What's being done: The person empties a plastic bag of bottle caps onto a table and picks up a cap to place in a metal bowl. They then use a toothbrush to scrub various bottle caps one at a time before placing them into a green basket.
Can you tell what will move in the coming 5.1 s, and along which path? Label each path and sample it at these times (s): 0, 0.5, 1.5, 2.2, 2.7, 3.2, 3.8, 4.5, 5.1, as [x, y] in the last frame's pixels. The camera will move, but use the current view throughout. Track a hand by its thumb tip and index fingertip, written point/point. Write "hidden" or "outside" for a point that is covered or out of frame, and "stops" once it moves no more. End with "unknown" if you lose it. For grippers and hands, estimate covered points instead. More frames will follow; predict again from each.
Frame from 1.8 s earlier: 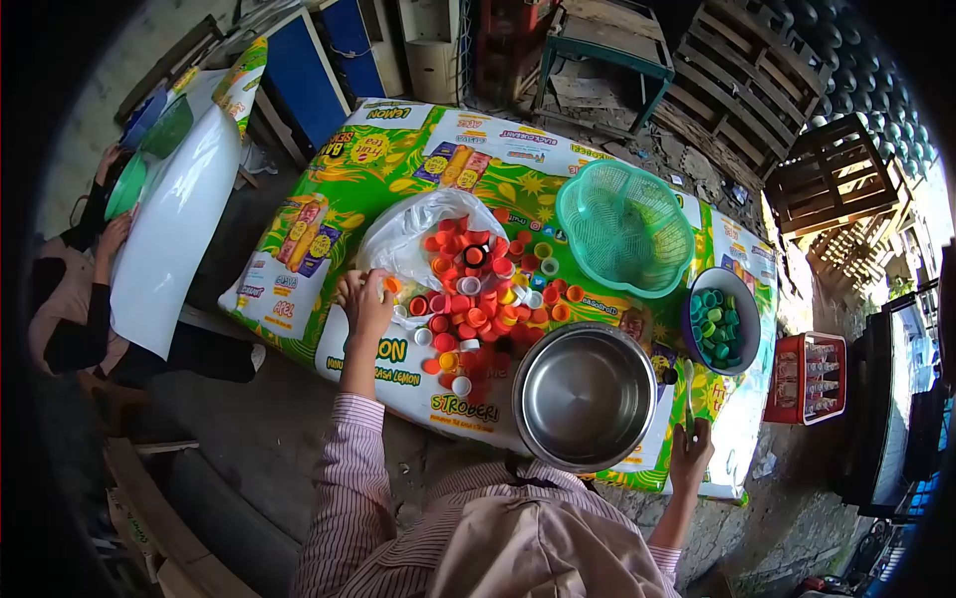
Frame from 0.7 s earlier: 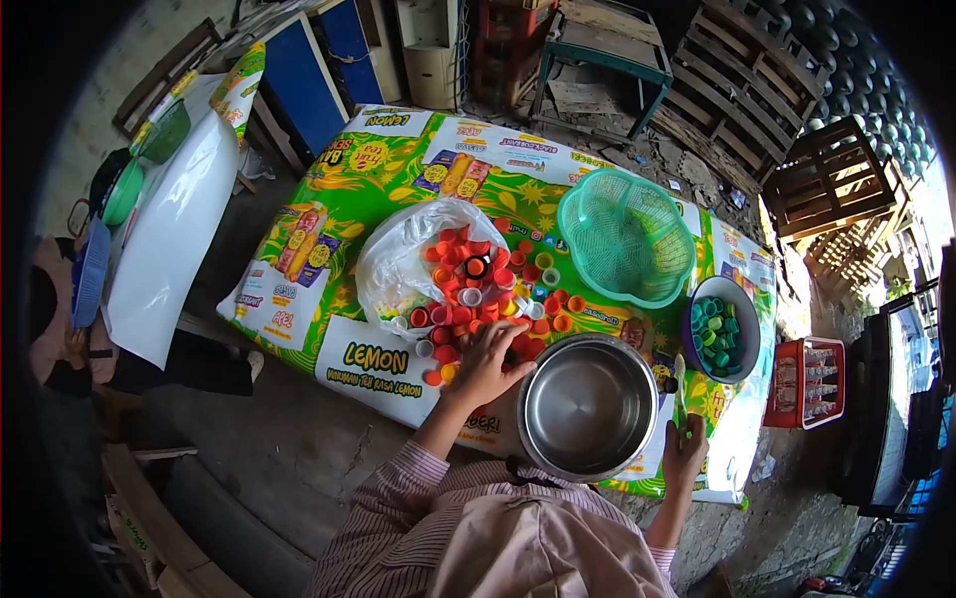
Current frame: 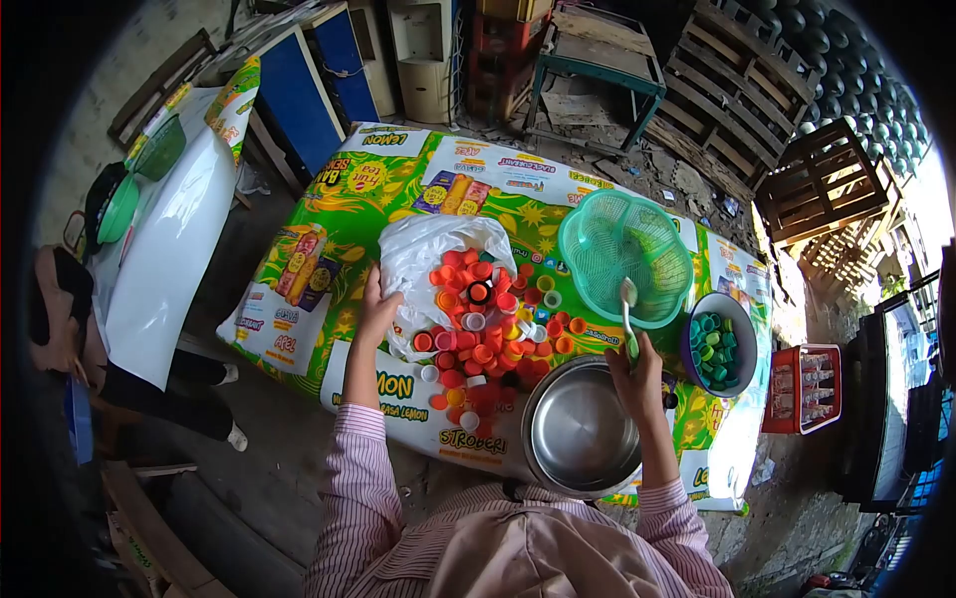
white plastic bag: [426, 262] [422, 251] [476, 253] [479, 288] [479, 280] [477, 255] [475, 240] [478, 237] [391, 201]
green and white toothbrush: [629, 318] [497, 220] [526, 229] [526, 241] [527, 249] [539, 203] [523, 217] [550, 204] [536, 202]
left hand: [398, 296]/[386, 260] [401, 297]/[390, 259] [438, 264]/[445, 243] [456, 307]/[454, 288] [468, 312]/[467, 286] [460, 305]/[457, 264] [471, 278]/[472, 253] [464, 283]/[464, 247] [397, 245]/[398, 227]
right hand: [609, 352]/[623, 349] [492, 240]/[504, 231] [548, 245]/[545, 265] [523, 287]/[545, 309] [516, 310]/[537, 295] [523, 246]/[535, 250] [513, 272]/[513, 261] [512, 260]/[522, 236] [515, 256]/[534, 223]

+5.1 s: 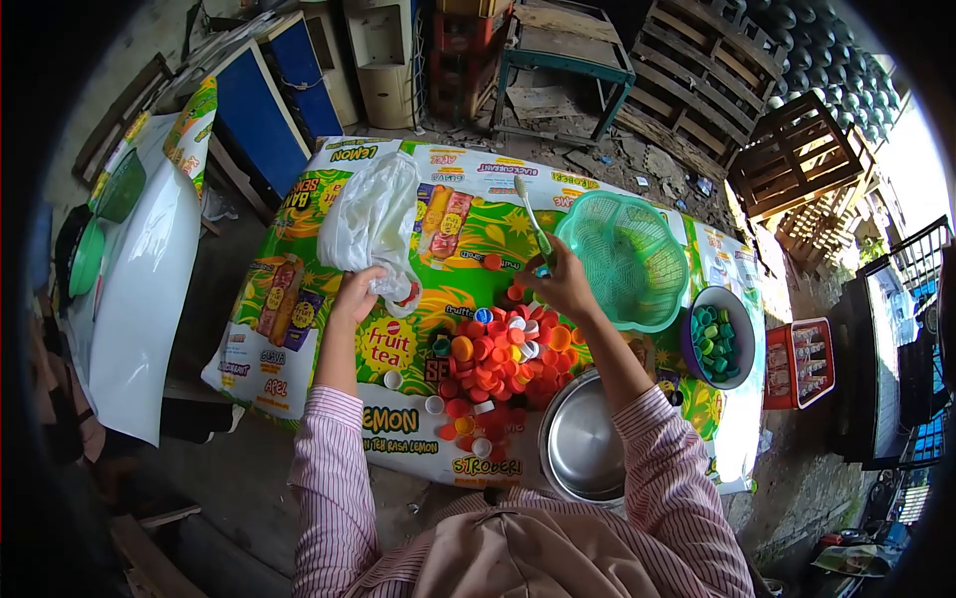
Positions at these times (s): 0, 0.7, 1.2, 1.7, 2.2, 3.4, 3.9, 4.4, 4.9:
white plastic bag: [370, 224] [446, 247] [447, 238] [343, 244] [329, 251] stops
green and white toothbrush: [532, 217] [504, 258] [497, 263] [565, 246] [662, 341] [743, 437] [728, 424] [692, 429] [687, 433]
teal bottle cap: hidden hidden hidden hidden [439, 344] [620, 436] [606, 434] [625, 442] [646, 462]
left hand: [382, 272]/[380, 252] [446, 304]/[443, 276] [450, 286]/[448, 272] [332, 257]/[341, 257] [441, 352]/[436, 336] [614, 444]/[628, 397] [604, 442]/[611, 423] [621, 437]/[622, 443] [646, 462]/[639, 459]
right hand: [515, 277]/[530, 238] [497, 280]/[500, 285] [497, 280]/[500, 293] [548, 300]/[547, 281] [625, 391]/[631, 367] [712, 462]/[719, 462] [704, 453]/[716, 455] [680, 468]/[678, 453] [677, 471]/[676, 455]

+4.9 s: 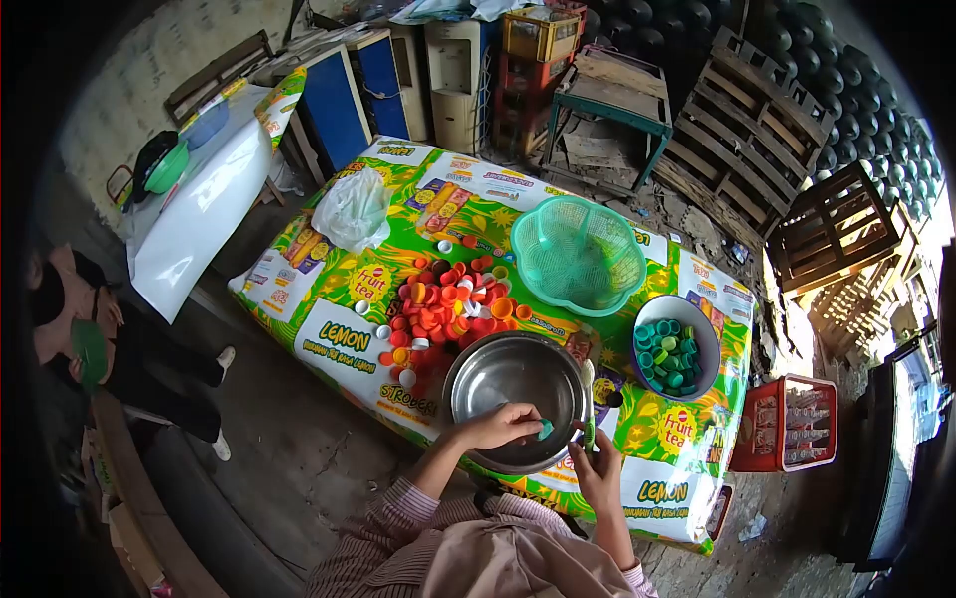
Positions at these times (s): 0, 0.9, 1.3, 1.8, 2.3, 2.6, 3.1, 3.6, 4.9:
green and white toothbrush: [589, 404] [600, 408] [590, 398] [577, 401] [591, 382] [571, 401] [563, 409] [537, 406] [541, 417]
teal bottle cap: [544, 429] [529, 420] [530, 421] [533, 432] [541, 429] [517, 420] [513, 407] [504, 391] [518, 399]
left hand: [540, 425]/[538, 426] [530, 424]/[523, 415] [530, 430]/[526, 418] [537, 440]/[531, 429] [549, 436]/[537, 412] [518, 430]/[501, 381] [513, 419]/[483, 355] [503, 405]/[493, 354] [522, 410]/[521, 388]
right hand: [570, 444]/[574, 426] [586, 454]/[588, 434] [580, 449]/[579, 430] [576, 450]/[571, 430] [593, 432]/[580, 409] [591, 444]/[588, 418] [580, 448]/[575, 436] [561, 449]/[554, 414] [561, 461]/[558, 425]

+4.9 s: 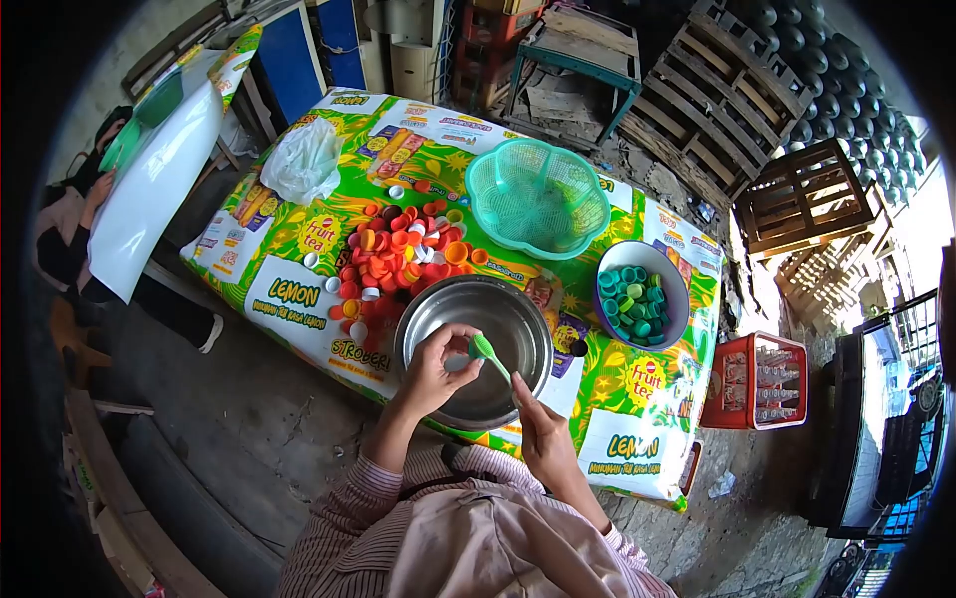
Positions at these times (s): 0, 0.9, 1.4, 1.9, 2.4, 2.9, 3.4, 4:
green and white toothbrush: [499, 366] [505, 366] [503, 365] [500, 362] [497, 364] [508, 356] [562, 341] [625, 289]
teal bottle cap: [474, 347] [477, 342] [473, 344] [477, 340] [469, 337] [472, 351] [462, 348] [598, 325]
left hand: [478, 359]/[476, 335] [461, 335]/[477, 329] [457, 334]/[470, 331] [458, 334]/[478, 334] [449, 331]/[471, 336] [457, 341]/[473, 345] [468, 348]/[498, 333] [472, 356]/[484, 342]
right hand: [524, 415]/[518, 374] [521, 414]/[519, 376] [530, 408]/[529, 369] [523, 411]/[519, 371] [516, 412]/[514, 372] [526, 411]/[525, 368] [505, 402]/[538, 379] [588, 333]/[612, 321]

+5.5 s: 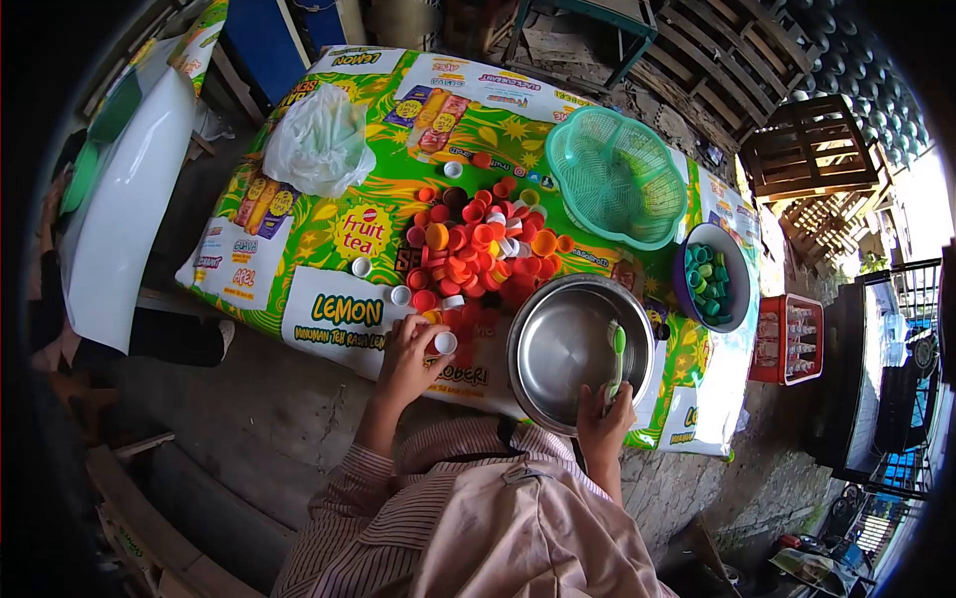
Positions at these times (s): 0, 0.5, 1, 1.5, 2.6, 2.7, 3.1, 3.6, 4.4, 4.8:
green and white toothbrush: [615, 363] [630, 365] [642, 366] [669, 371] [691, 395] [679, 382] [637, 374] [635, 380] [633, 381] [629, 386]
white bottle cap: [445, 342] [374, 316] [373, 296] stops
orange-red bottle cap: hidden [434, 347] [434, 347] [476, 361] [590, 364] [593, 362] [604, 366] [598, 366] stops
left hand: [446, 358]/[442, 330] [390, 315]/[368, 285] [464, 384]/[457, 358] [487, 371]/[477, 362] [591, 372]/[587, 367] [592, 366]/[589, 366] [594, 368]/[598, 369] [590, 366]/[597, 362] [601, 366]/[609, 353] [599, 369]/[599, 356]
right hand: [588, 389]/[606, 390] [607, 388]/[628, 385] [616, 391]/[636, 384] [642, 392]/[660, 391] [668, 414]/[683, 409] [662, 413]/[676, 401] [637, 418]/[649, 385] [637, 425]/[652, 391] [643, 423]/[647, 385] [642, 425]/[645, 389]

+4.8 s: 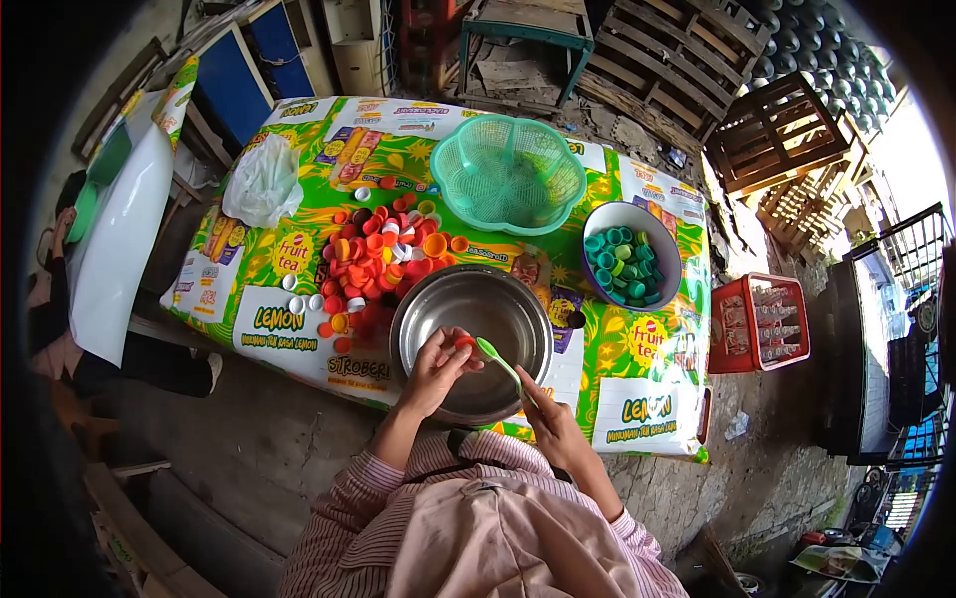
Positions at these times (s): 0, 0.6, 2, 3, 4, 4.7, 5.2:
green and white toothbrush: [503, 365] [502, 362] [505, 356] [500, 351] [513, 348] [521, 164] [521, 281]
orange-red bottle cap: [465, 345] [469, 352] [466, 341] [460, 341] [470, 351] [504, 193] [471, 159]
left hand: [466, 348]/[468, 336] [480, 360]/[467, 322] [469, 349]/[435, 285] [458, 349]/[416, 276] [465, 359]/[421, 304] [378, 369]/[367, 333] [342, 353]/[333, 335]
right hand: [528, 408]/[523, 367] [525, 403]/[518, 363] [528, 400]/[523, 357] [517, 403]/[517, 360] [527, 396]/[530, 353] [513, 201]/[527, 202] [501, 319]/[519, 291]

